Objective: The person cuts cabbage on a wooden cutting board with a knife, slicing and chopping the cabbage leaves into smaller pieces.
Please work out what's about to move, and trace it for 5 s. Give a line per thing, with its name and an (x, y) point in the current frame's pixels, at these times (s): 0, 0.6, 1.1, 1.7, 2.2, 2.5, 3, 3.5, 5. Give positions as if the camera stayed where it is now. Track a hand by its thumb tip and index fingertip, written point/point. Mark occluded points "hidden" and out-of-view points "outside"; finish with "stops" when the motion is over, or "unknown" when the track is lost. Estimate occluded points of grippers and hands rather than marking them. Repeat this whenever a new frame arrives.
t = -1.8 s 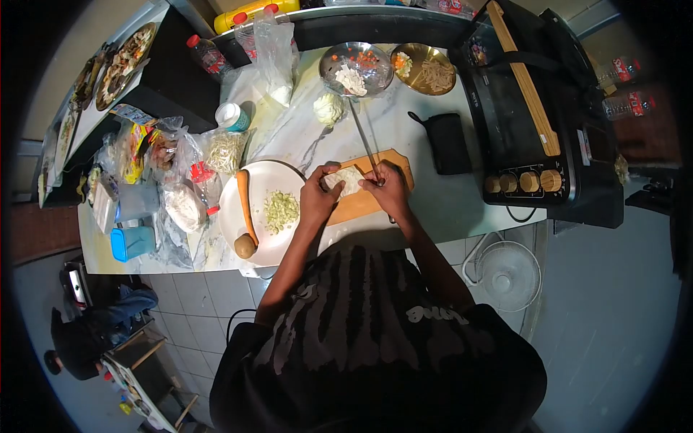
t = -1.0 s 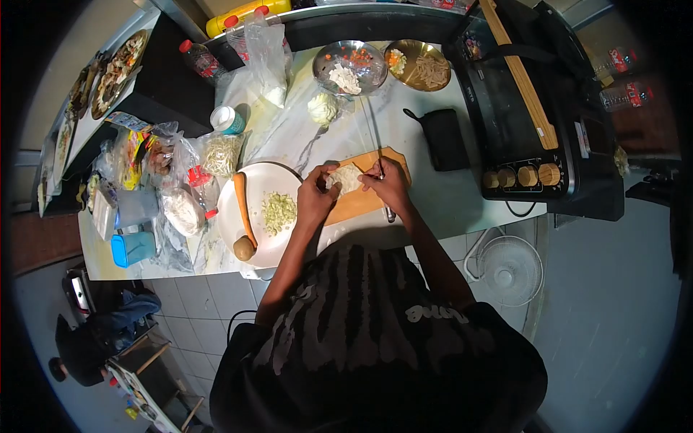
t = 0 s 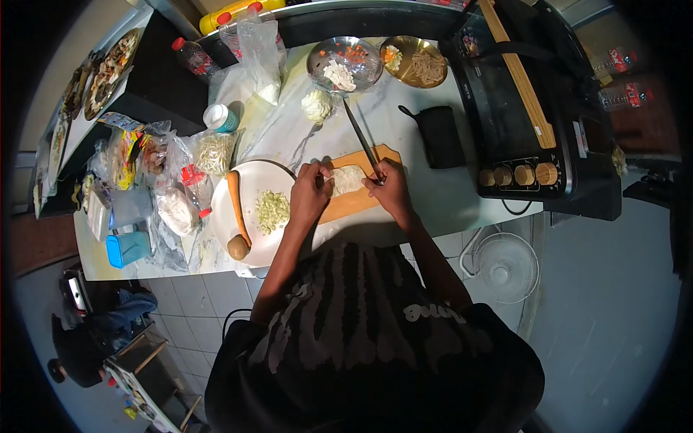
kitchen knife: (366, 149) (379, 157) (378, 190) (372, 190) (375, 192) (379, 194) (376, 191) (372, 186) (369, 190)
left hand: (331, 179)/(325, 172) (339, 181)/(337, 170) (354, 189)/(359, 177) (353, 190)/(358, 176) (354, 189)/(359, 178) (352, 188)/(359, 177) (352, 189)/(358, 178) stops
right hand: (362, 179)/(376, 177) (372, 182)/(386, 180) (390, 224)/(390, 196) (392, 223)/(384, 201) (390, 223)/(384, 201) (397, 220)/(389, 196) (392, 221)/(384, 200) stops

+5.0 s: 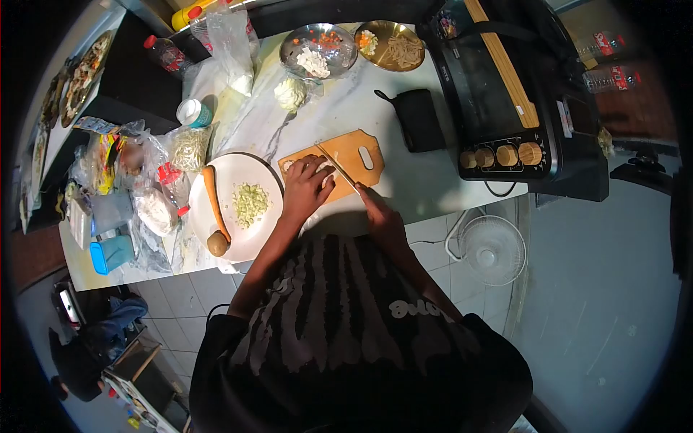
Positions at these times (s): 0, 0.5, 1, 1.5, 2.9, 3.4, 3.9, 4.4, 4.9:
kitchen knife: (346, 176) (345, 170) (359, 158) (360, 127) (361, 129) (363, 129) (346, 131) (350, 127) (367, 134)
stack of cabbage leaves: (322, 168) (322, 165) (316, 166) (314, 152) (310, 160) stops
thin cabbage strip: hidden hidden (336, 147) hidden (346, 174) (345, 171) stops
left hand: (329, 175)/(329, 168) (329, 176)/(331, 165) (330, 176)/(328, 160) (336, 160)/(341, 144) (343, 173)/(344, 175) (343, 175)/(343, 173) (340, 183)/(332, 176) (338, 178)/(333, 172) (340, 175)/(330, 169)
right hand: (367, 205)/(359, 184) (369, 197)/(359, 174) (372, 185)/(371, 167) (355, 155)/(364, 154) (347, 168)/(354, 158) (346, 164)/(355, 155) (346, 159)/(352, 151) (346, 158)/(353, 150) (367, 160)/(365, 150)

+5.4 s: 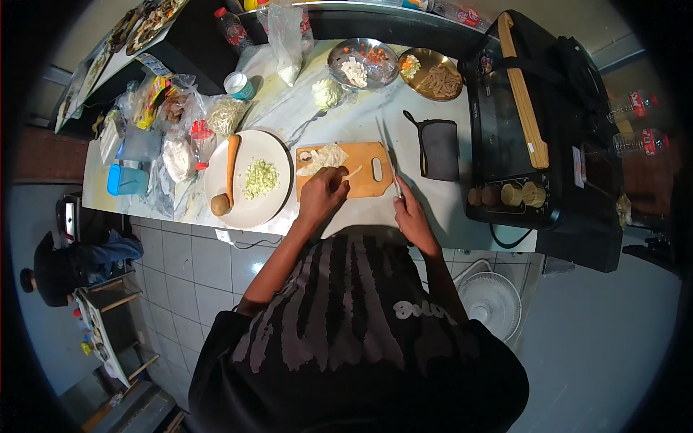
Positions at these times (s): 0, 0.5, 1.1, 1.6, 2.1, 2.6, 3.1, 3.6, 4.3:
kitchen knife: (393, 170) (373, 181) (372, 180) (373, 178) (370, 181) stops
left hand: (346, 183)/(343, 172) (359, 189)/(358, 166) (359, 187)/(358, 165) (359, 179)/(358, 165) (355, 171)/(353, 165) (356, 171)/(352, 167) (354, 171)/(348, 170) stops
right hand: (395, 195)/(397, 174) (389, 208)/(382, 190) (388, 209)/(382, 190) (388, 210)/(384, 187) (387, 214)/(382, 194) (388, 214)/(382, 192) (385, 216)/(379, 197) (385, 215)/(378, 193) (385, 217)/(379, 199)

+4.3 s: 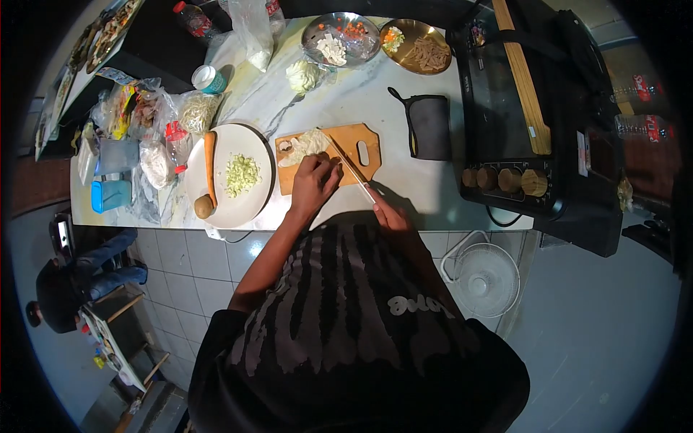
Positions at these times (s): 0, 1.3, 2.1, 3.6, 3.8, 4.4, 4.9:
right hand: (375, 205)/(367, 185) (373, 205)/(365, 185) (374, 201)/(367, 182) (371, 206)/(362, 188) (370, 206)/(360, 188) (371, 207)/(363, 183) (382, 195)/(383, 186)

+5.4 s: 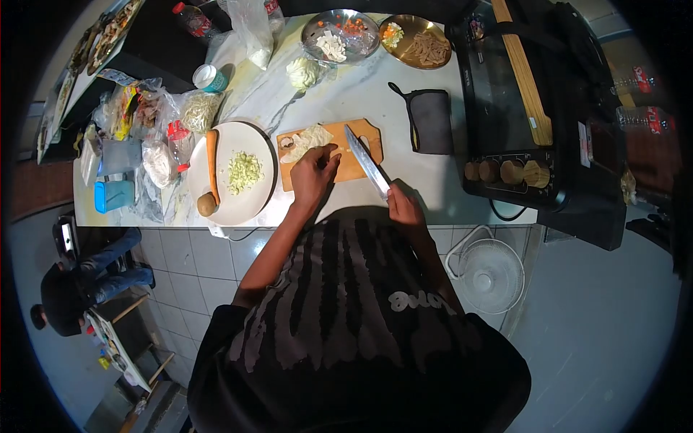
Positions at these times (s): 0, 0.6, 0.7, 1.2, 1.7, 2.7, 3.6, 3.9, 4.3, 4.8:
kitchen knife: (370, 167) (362, 174) (358, 174) (279, 181) (269, 182) (269, 180) (269, 179) (297, 153) (348, 118) (313, 112)
thin cabbage strip: (338, 150) (342, 152) (336, 151) (250, 172) hidden hidden hidden hidden hidden hidden
left hand: (337, 154)/(333, 151) (340, 153)/(339, 148) (332, 154)/(331, 149) (251, 173)/(242, 171) (230, 174)/(212, 173) (240, 174)/(216, 167) (230, 170)/(215, 160) (240, 169)/(233, 150) (309, 159)/(306, 147) (306, 166)/(304, 153)
right hand: (387, 191)/(389, 185) (380, 194)/(383, 187) (376, 194)/(376, 189) (301, 184)/(308, 184) (291, 186)/(298, 184) (290, 183)/(297, 181) (292, 182)/(299, 181) (310, 168)/(311, 159) (341, 149)/(355, 148) (325, 142)/(331, 126)

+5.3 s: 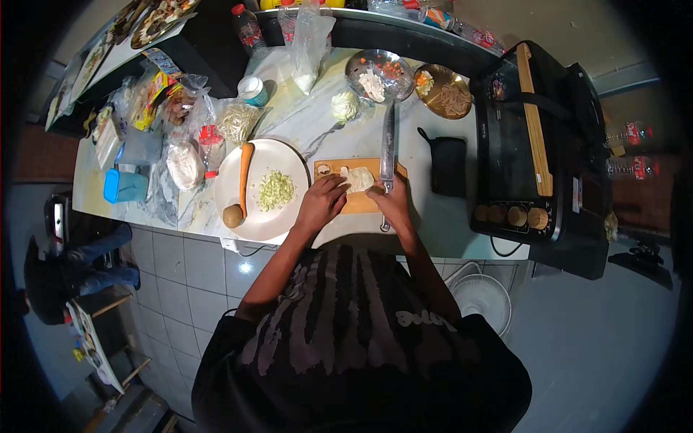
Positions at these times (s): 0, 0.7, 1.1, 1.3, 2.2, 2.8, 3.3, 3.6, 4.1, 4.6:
kitchen knife: (388, 162) (392, 162) (391, 162) (398, 165) (376, 194) stops
left hand: (344, 192)/(348, 182) (336, 192)/(343, 182) (337, 190)/(344, 179) (349, 186)/(353, 176) (366, 190)/(368, 182) unknown
right hand: (365, 187)/(376, 180) (375, 180)/(390, 171) (375, 180)/(387, 177) (380, 185)/(392, 183) (386, 231)/(385, 210) (389, 227)/(387, 208) (392, 224)/(391, 204) (387, 222)/(386, 207) (388, 222)/(385, 206) (390, 228)/(388, 209)

